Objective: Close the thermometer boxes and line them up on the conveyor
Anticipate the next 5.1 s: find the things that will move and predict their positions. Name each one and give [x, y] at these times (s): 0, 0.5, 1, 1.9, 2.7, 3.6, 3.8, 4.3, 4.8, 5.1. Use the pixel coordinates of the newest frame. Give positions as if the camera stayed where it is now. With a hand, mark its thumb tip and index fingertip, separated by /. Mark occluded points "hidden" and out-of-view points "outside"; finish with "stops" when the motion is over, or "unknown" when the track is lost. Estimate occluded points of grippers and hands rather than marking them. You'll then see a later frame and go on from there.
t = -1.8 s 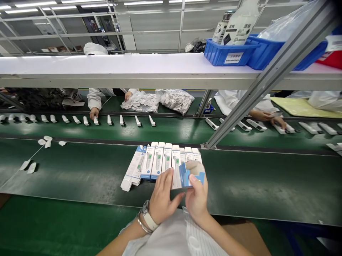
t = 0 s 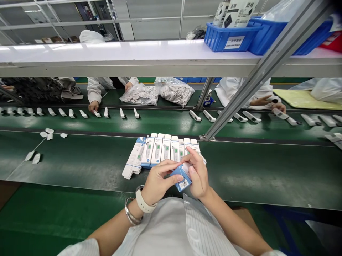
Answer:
white and blue thermometer box: [182, 177] [169, 165] [177, 156] [185, 155] [184, 144] stops
white and blue thermometer box: hidden hidden hidden hidden [137, 153] [165, 157] [166, 155] [177, 161] [179, 168] [180, 169]
left hand: [183, 177]/[184, 164] [182, 170]/[182, 160] [184, 168]/[183, 159] [161, 162]/[161, 161] [132, 154]/[130, 155] [171, 169]/[169, 158] [169, 164]/[169, 160] [176, 177]/[167, 155] [175, 167]/[180, 155] [180, 167]/[182, 155]
right hand: [189, 168]/[188, 148] [188, 160]/[187, 142] [190, 154]/[187, 139] [188, 153]/[190, 149] [193, 151]/[198, 147] [159, 157]/[160, 149] [165, 151]/[164, 148] [180, 155]/[178, 149] [182, 163]/[182, 148] [188, 161]/[199, 144]

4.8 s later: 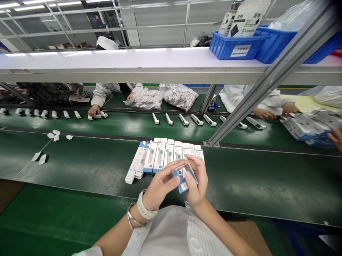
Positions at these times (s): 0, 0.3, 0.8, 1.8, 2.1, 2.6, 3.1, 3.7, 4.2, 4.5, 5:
white and blue thermometer box: [184, 177] [187, 177] [191, 175] [198, 181] [198, 184] [197, 185] [194, 182] [211, 166] [198, 166] stops
left hand: [180, 177]/[185, 163] [185, 176]/[187, 163] [188, 190]/[191, 172] [194, 179]/[193, 166] [194, 179]/[193, 167] [194, 180]/[193, 167] [195, 191]/[189, 168] [196, 188]/[191, 178] [136, 159]/[131, 156] [139, 162]/[135, 161] [144, 163]/[137, 156]
right hand: [187, 172]/[187, 157] [194, 170]/[205, 153] [195, 172]/[209, 151] [205, 172]/[218, 152] [207, 172]/[219, 153] [206, 169]/[216, 149] [198, 167]/[194, 152] [211, 167]/[206, 164] [201, 166]/[202, 162] [202, 163]/[205, 158] [200, 159]/[203, 156]

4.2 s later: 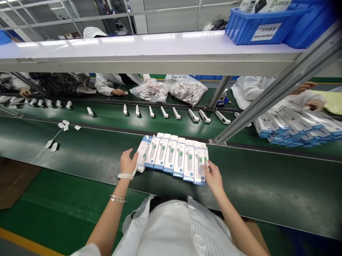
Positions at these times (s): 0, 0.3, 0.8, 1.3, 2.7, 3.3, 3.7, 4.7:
white and blue thermometer box: [200, 165] [199, 165] [199, 164] [198, 164] [198, 156] stops
white and blue thermometer box: [142, 153] [142, 153] [143, 150] hidden [196, 165] [183, 181] [182, 186] [188, 183]
left hand: [138, 153]/[133, 150] [141, 156]/[137, 154] [146, 157]/[140, 150] unknown
right hand: [203, 165]/[205, 160] [205, 162]/[209, 157] [203, 158]/[207, 155] [204, 154]/[208, 150] [196, 163]/[197, 152] [193, 174]/[201, 150] [188, 176]/[218, 153] [197, 174]/[214, 149]

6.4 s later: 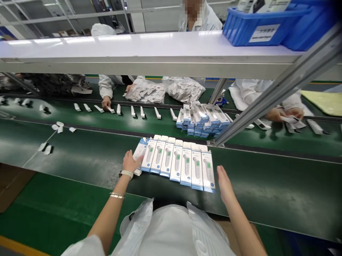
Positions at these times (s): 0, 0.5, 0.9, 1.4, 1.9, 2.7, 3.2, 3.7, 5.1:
white and blue thermometer box: [140, 152] [138, 152] [162, 159] [171, 163] [191, 168] [185, 191] [222, 221] hidden [167, 160]
left hand: [142, 157]/[134, 152] [140, 160]/[134, 154] [159, 181]/[156, 154] [171, 180]/[173, 169] [179, 182]/[175, 161] [186, 188]/[193, 170] unknown
right hand: [218, 166]/[220, 164] [221, 159]/[227, 157] [169, 174]/[165, 146] [173, 165]/[174, 157] [196, 164]/[197, 152] [204, 183]/[216, 158] unknown

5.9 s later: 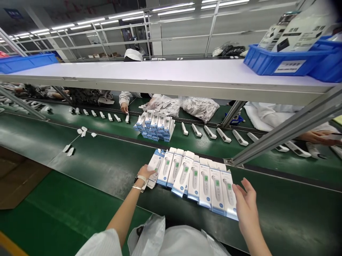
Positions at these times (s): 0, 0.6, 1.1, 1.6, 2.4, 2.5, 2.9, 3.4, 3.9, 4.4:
white and blue thermometer box: [154, 167] [159, 167] [197, 178] [200, 177] [230, 220] [230, 219] [236, 219] [237, 214] [228, 208] [215, 209]
left hand: [154, 170]/[149, 167] [152, 166]/[151, 165] [196, 216]/[194, 174] [193, 196]/[190, 179] [221, 214]/[224, 192] [221, 213]/[224, 192] [222, 223]/[228, 203] [219, 208]/[223, 194] [215, 198]/[217, 187] [219, 232]/[210, 191]
right hand: [234, 184]/[245, 179] [211, 189]/[205, 164] [187, 209]/[187, 166] [211, 187]/[206, 163] [235, 220]/[236, 185] [246, 219]/[246, 184] [231, 214]/[267, 188] [247, 212]/[271, 183] [240, 198]/[252, 172] [214, 195]/[216, 168]

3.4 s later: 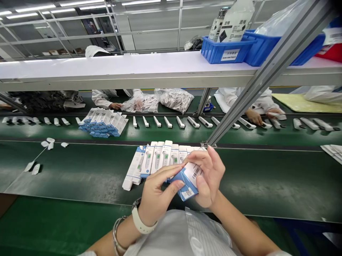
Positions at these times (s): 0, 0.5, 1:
white and blue thermometer box: [188, 180] [186, 179] [179, 183]
left hand: [182, 181]/[184, 169] [181, 175]/[182, 165] [186, 201]/[178, 171]
right hand: [198, 177]/[210, 150] [197, 169]/[203, 145] [179, 173]/[178, 149]

